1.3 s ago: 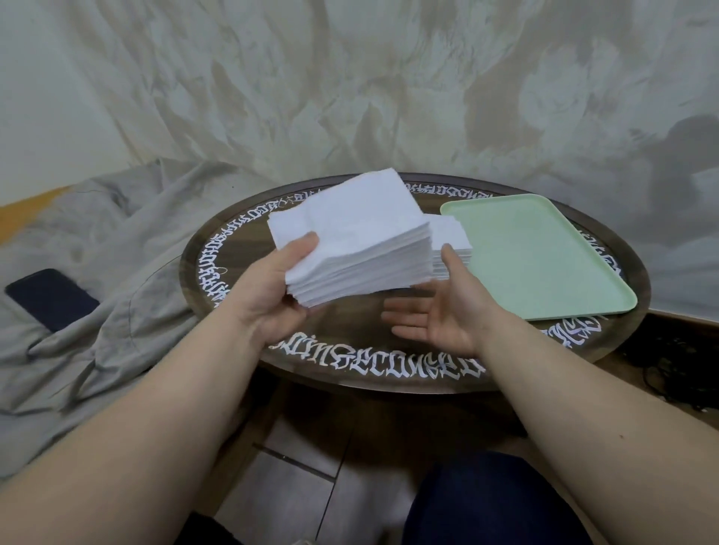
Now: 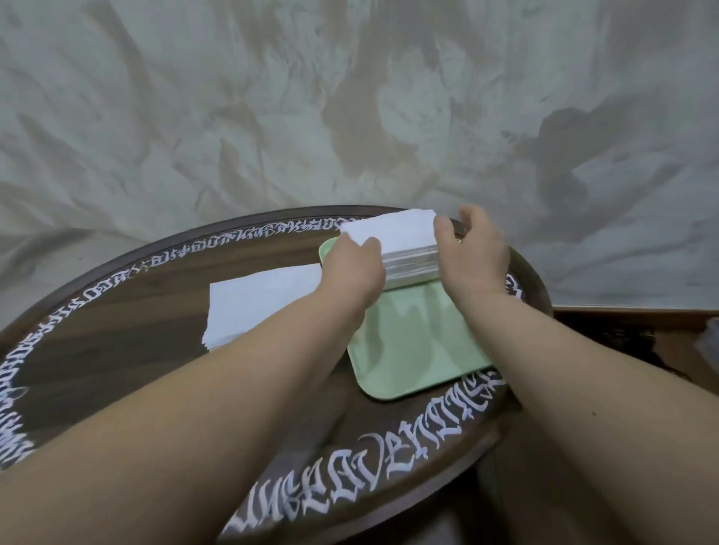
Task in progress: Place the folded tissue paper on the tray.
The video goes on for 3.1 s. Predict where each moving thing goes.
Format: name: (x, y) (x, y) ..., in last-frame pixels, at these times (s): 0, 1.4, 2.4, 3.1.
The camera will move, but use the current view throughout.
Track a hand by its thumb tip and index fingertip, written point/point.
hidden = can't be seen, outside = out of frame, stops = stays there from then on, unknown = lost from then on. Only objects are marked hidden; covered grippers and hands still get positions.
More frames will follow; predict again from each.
stack of white tissue paper: (395, 245) (391, 244) (391, 244) (168, 254)
stack of white tissue paper: (258, 303) (168, 336) (411, 308) (140, 321)
light green tray: (410, 315) (410, 315) (410, 315) (157, 326)
left hand: (365, 242)/(375, 248) (168, 330)/(184, 334) (375, 307)/(375, 313) (121, 328)/(126, 341)
right hand: (444, 213)/(455, 213) (242, 307)/(268, 309) (459, 280)/(468, 303) (211, 289)/(228, 316)

